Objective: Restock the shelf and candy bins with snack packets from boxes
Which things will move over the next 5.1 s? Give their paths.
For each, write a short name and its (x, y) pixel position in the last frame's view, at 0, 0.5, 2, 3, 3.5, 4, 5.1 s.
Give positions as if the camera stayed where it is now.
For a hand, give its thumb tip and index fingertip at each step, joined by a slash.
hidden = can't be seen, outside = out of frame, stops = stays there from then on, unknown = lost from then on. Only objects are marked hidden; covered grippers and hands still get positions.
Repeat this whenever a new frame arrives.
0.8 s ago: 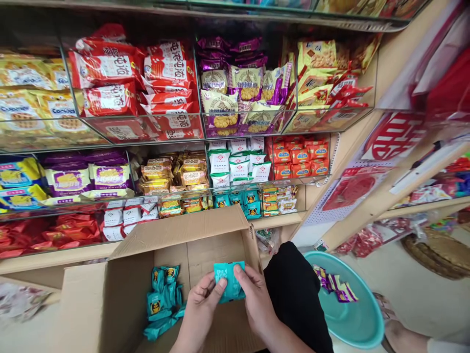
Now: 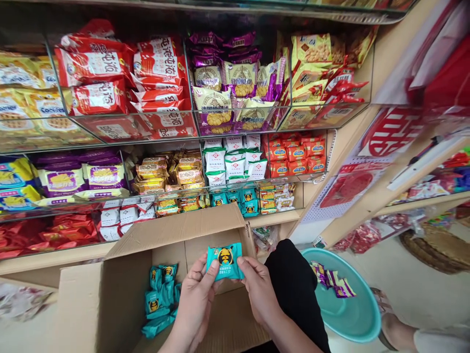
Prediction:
open cardboard box: (170, 282) (170, 282) (183, 264) (185, 265) (184, 265) (184, 264) (186, 249)
teal snack packet: (225, 262) (231, 268) (250, 196) (246, 195) (244, 196) (243, 195) hidden
left hand: (217, 263)/(214, 252) (230, 261)/(224, 250) (211, 217)/(210, 218) stops
right hand: (239, 259)/(235, 271) (245, 260)/(241, 263) (254, 200)/(256, 198) (249, 189)/(251, 189) (248, 188)/(251, 187) (247, 185)/(250, 184) (237, 193)/(240, 189)

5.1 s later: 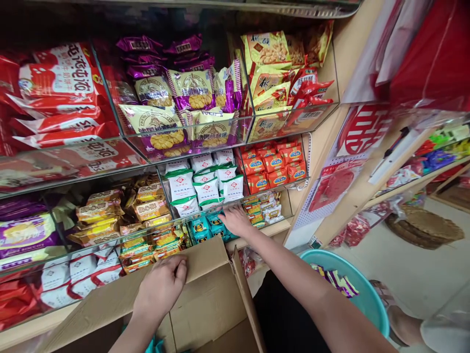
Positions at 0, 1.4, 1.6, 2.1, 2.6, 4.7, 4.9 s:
open cardboard box: (158, 309) (158, 327) (154, 326) (153, 322) (166, 317) (166, 317) (171, 315)
left hand: (183, 261)/(186, 262) (194, 255)/(200, 249) (211, 239)/(212, 236) (216, 232)/(211, 218) (217, 224)/(211, 222) (213, 211)/(210, 210) (214, 235)/(211, 232)
right hand: (220, 216)/(223, 210) (222, 220)/(217, 212) (222, 216)/(217, 209) (227, 222)/(223, 223) (224, 217)/(224, 218) (224, 216)/(219, 209) (226, 221)/(215, 214)

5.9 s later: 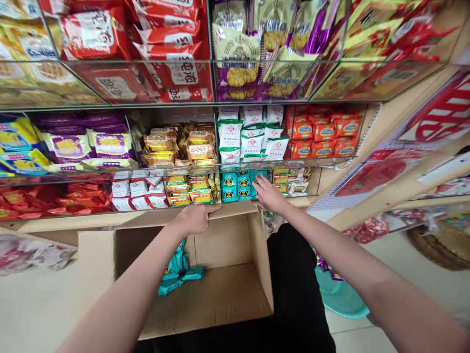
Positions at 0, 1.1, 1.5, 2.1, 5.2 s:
teal snack packet: (193, 274) (193, 274) (187, 283) (200, 262) (227, 194)
left hand: (208, 221)/(220, 205) (197, 227)/(211, 211) (196, 226)/(211, 211) (200, 219)/(205, 209) unknown
right hand: (258, 196)/(252, 183) (240, 230)/(234, 225) (189, 296)/(192, 279) (210, 259)/(207, 263) (231, 193)/(227, 192)

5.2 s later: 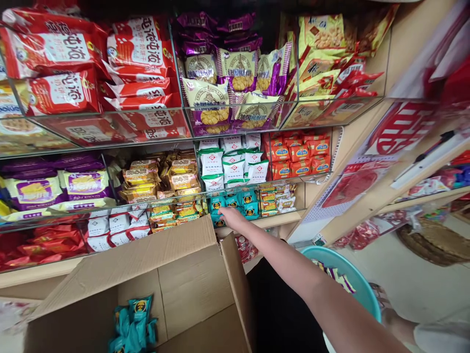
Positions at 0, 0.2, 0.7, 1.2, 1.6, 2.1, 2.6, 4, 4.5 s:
open cardboard box: hidden hidden (149, 291) (149, 291) (149, 291) (149, 291) (155, 292) (159, 300) (161, 292)
teal snack packet: (219, 218) (218, 219) (232, 239) (213, 270) (217, 267) (228, 267) (223, 218) (235, 212) (228, 236)
right hand: (222, 218)/(217, 218) (222, 219)/(218, 220) (240, 234)/(242, 231) unknown

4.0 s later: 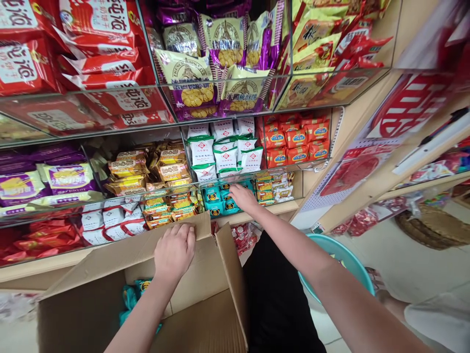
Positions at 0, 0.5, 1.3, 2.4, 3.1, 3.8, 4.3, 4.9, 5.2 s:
open cardboard box: (147, 292) (148, 285) (148, 285) (148, 288) (147, 291) (147, 294) (147, 281) stops
teal snack packet: (230, 203) (219, 227) (224, 240) (232, 207) (232, 206) (231, 206) (225, 220) (226, 234) (228, 239)
left hand: (193, 229)/(193, 229) (219, 225)/(217, 221) (214, 229)/(215, 252) (200, 222)/(201, 220) (200, 223)/(201, 221) (200, 222)/(201, 222) (214, 206)/(218, 215) (215, 221)/(215, 239) (217, 230)/(217, 246)
right hand: (229, 195)/(229, 193) (229, 222)/(231, 221) (226, 256)/(227, 228) (237, 209)/(235, 209) (240, 203)/(236, 200) (238, 201)/(241, 200) (240, 207)/(239, 210) (243, 220)/(238, 232) (237, 236)/(235, 235)

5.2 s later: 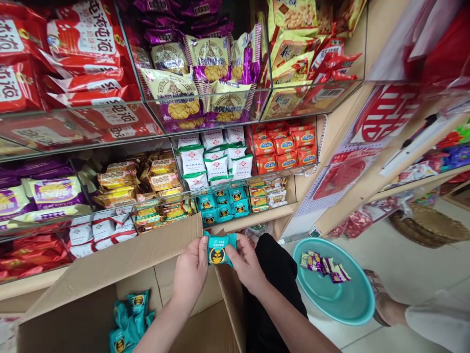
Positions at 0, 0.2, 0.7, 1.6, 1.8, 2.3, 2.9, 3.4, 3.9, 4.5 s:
open cardboard box: (136, 294) (136, 294) (138, 301) (131, 328) (121, 341) (121, 341) (121, 341) (121, 341) (121, 341) (146, 299)
teal snack packet: (220, 249) (231, 219) (228, 212) stops
teal snack packet: hidden hidden hidden hidden hidden (136, 351) (173, 334) (199, 309) (215, 299) (247, 208)
left hand: (209, 240)/(209, 257) (198, 228)/(200, 231) (192, 226)/(193, 228) (173, 247)/(177, 238) (150, 325)/(150, 315) outside/(141, 340) (157, 340)/(167, 314) (192, 291)/(197, 303) (201, 279)/(213, 280) (222, 216)/(223, 214)
right hand: (229, 245)/(227, 244) (237, 221)/(239, 218) (233, 212)/(235, 202) (237, 227)/(236, 225) (248, 267)/(247, 268) (240, 275)/(238, 276) (227, 275)/(224, 273) (207, 277)/(215, 291) (217, 296)/(216, 285) (250, 206)/(252, 202)

